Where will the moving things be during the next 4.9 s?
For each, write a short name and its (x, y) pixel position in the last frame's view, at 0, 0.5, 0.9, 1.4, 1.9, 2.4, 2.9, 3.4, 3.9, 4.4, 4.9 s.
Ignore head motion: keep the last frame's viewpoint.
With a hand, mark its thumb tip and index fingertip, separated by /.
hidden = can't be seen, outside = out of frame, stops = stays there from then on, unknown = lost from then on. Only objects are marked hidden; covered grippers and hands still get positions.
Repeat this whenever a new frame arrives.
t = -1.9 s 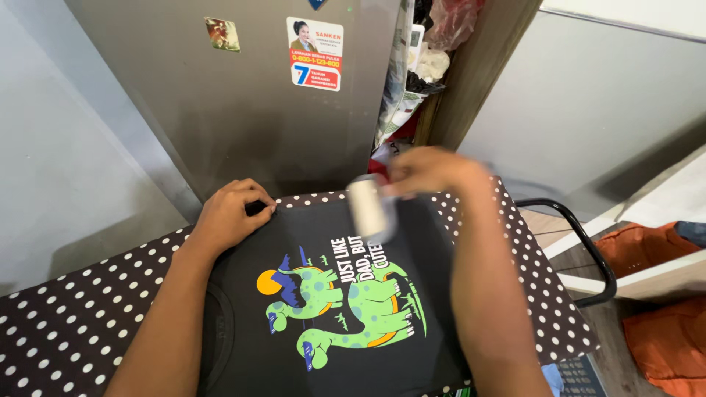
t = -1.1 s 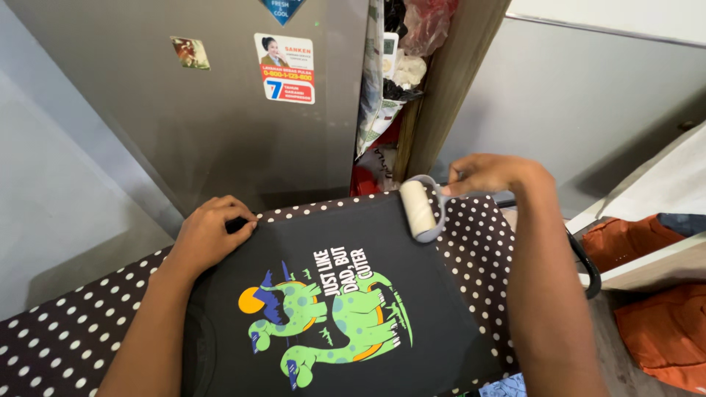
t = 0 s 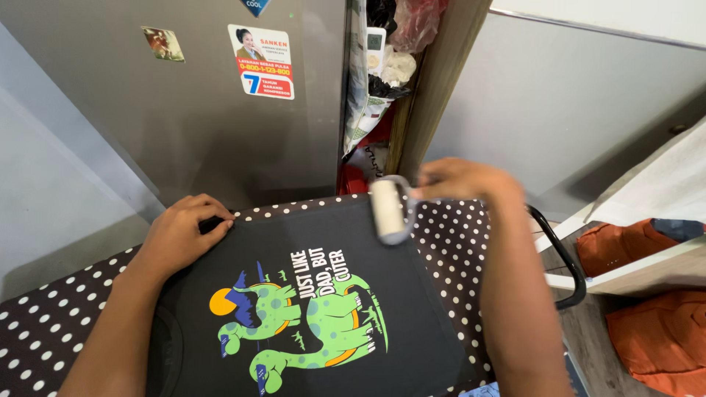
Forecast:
grey-handled lint roller: (392, 210) (345, 210) (376, 207) (396, 208) (337, 221) (329, 220) (368, 211) (386, 212) (277, 224) (273, 221) (299, 217)
left hand: (228, 225)/(228, 221) (227, 225)/(227, 219) (228, 225)/(227, 219) (228, 224)/(227, 218) (227, 224)/(228, 218) (227, 224)/(228, 218) (226, 224)/(227, 218) (226, 222)/(226, 219) (225, 223)/(225, 218) (224, 223)/(227, 206) (222, 223)/(230, 207)
right hand: (415, 196)/(424, 191) (370, 197)/(384, 198) (398, 194)/(413, 193) (418, 192)/(435, 196) (359, 199)/(369, 200) (355, 199)/(371, 200) (389, 191)/(404, 190) (403, 192)/(418, 192) (299, 205)/(316, 203) (288, 202)/(310, 196) (313, 198)/(339, 198)

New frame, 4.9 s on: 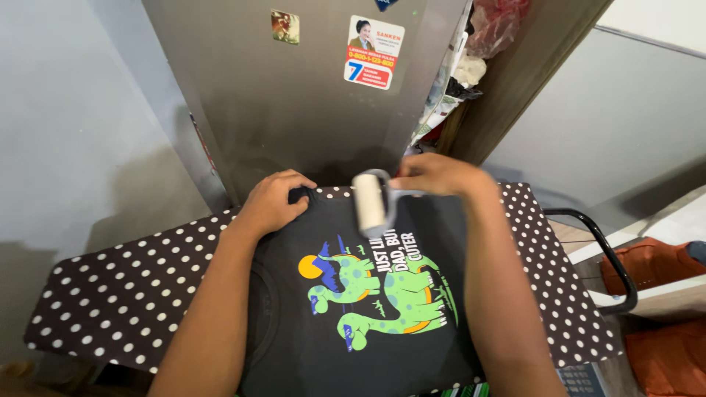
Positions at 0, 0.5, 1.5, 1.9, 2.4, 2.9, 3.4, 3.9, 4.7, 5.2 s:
grey-handled lint roller: (374, 202) (410, 205) (462, 201) (331, 210) (447, 196) (294, 240) (285, 241) (312, 238) (266, 232) (280, 220)
left hand: (305, 200)/(313, 186) (302, 198)/(307, 182) (306, 197)/(311, 185) (299, 191)/(299, 186) (289, 183)/(267, 189) (284, 183)/(275, 173) (281, 182)/(279, 167) (264, 187)/(246, 195) (232, 255)/(217, 245) (234, 259)/(229, 252)
right hand: (392, 185)/(412, 188) (431, 188)/(444, 190) (483, 186)/(497, 188) (352, 191)/(366, 190) (472, 178)/(482, 182) (321, 226)/(325, 217) (311, 229)/(317, 219) (333, 218)/(337, 213) (283, 207)/(287, 203) (292, 196)/(295, 189)

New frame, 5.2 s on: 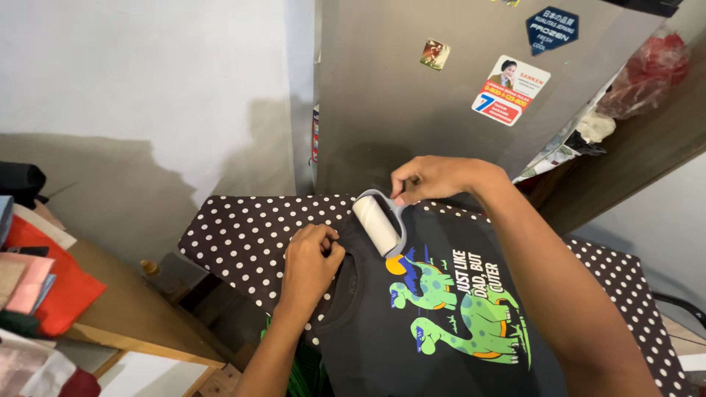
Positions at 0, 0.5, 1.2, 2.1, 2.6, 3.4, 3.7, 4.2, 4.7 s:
grey-handled lint roller: (381, 223) (376, 225) (390, 217) (382, 233) (377, 237) (369, 221) (364, 216) (364, 216) (367, 224)
left hand: (335, 245)/(334, 237) (334, 238)/(320, 239) (342, 241)/(338, 240) (338, 241)/(329, 234) (333, 243)/(326, 234) (330, 243)/(321, 240) stops
right hand: (399, 205)/(400, 200) (383, 210)/(382, 202) (409, 202)/(409, 194) (396, 244)/(400, 235) (390, 255)/(392, 244) (374, 244)/(377, 229) (366, 236)/(372, 220) (364, 237)/(372, 221) (374, 248)/(376, 234)

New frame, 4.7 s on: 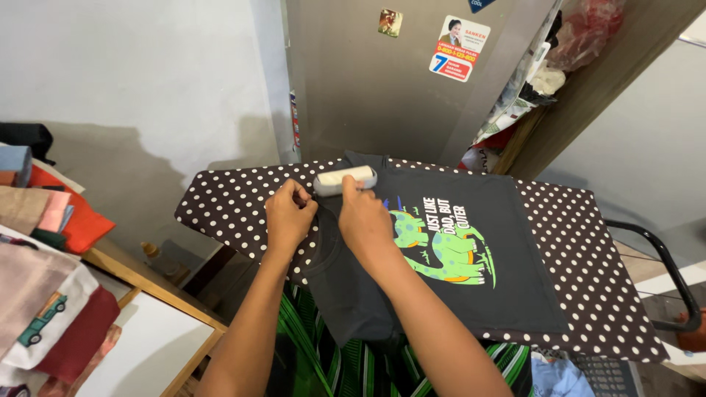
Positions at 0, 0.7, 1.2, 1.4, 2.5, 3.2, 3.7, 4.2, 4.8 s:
grey-handled lint roller: (345, 180) (340, 169) (397, 199) (365, 199) (457, 183) (453, 188) (489, 194) (433, 185) (544, 203)
left hand: (311, 202)/(303, 201) (310, 200)/(301, 199) (320, 196)/(311, 190) (308, 189)/(303, 182) (371, 195)/(360, 188) (370, 167)/(373, 161) (369, 168)/(363, 158) stops
right hand: (354, 201)/(355, 188) (349, 188)/(352, 172) (421, 198)/(427, 190) (388, 193)/(389, 184) (483, 176)/(486, 175) (483, 180)/(481, 180) (517, 185)/(517, 183) (458, 175)/(457, 175) (575, 192)/(572, 191)

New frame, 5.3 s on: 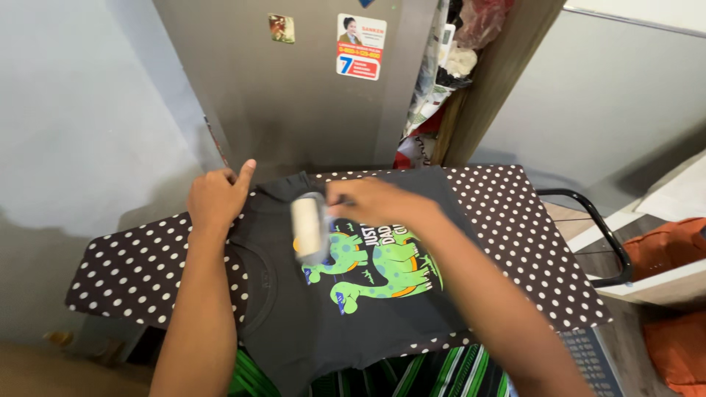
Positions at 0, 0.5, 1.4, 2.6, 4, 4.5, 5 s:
grey-handled lint roller: (311, 227) (402, 217) (323, 221) (286, 231) (336, 282) (474, 253) (347, 262)
left hand: (253, 165)/(241, 189) (278, 196)/(258, 193) (258, 211)/(244, 190) (244, 217)/(249, 200) (262, 222)/(250, 200) (261, 216)/(253, 195) (262, 212)/(247, 185)
right hand: (332, 214)/(332, 205) (427, 206)/(428, 201) (342, 208)/(346, 201) (309, 216)/(315, 211) (360, 265)/(357, 257) (504, 244)/(501, 240) (374, 251)/(378, 242)

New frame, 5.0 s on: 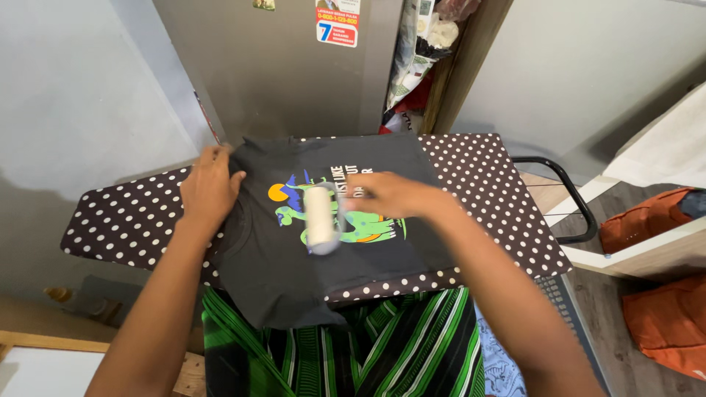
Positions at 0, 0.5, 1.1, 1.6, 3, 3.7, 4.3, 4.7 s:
grey-handled lint roller: (324, 217) (418, 217) (317, 218) (474, 199) (433, 217) (422, 190) (396, 115) (385, 116)
left hand: (246, 172)/(231, 147) (278, 287)/(248, 235) (267, 288)/(240, 243) (281, 246)/(251, 214) (320, 221)/(305, 185) (314, 170)/(300, 143) (263, 160)/(240, 163) (269, 130)/(255, 131)
right hand: (349, 206)/(354, 200) (443, 206)/(446, 207) (341, 204)/(342, 198) (504, 189)/(501, 189) (460, 209)/(462, 211) (442, 197)/(446, 190) (398, 142)/(425, 112) (398, 133)/(408, 105)

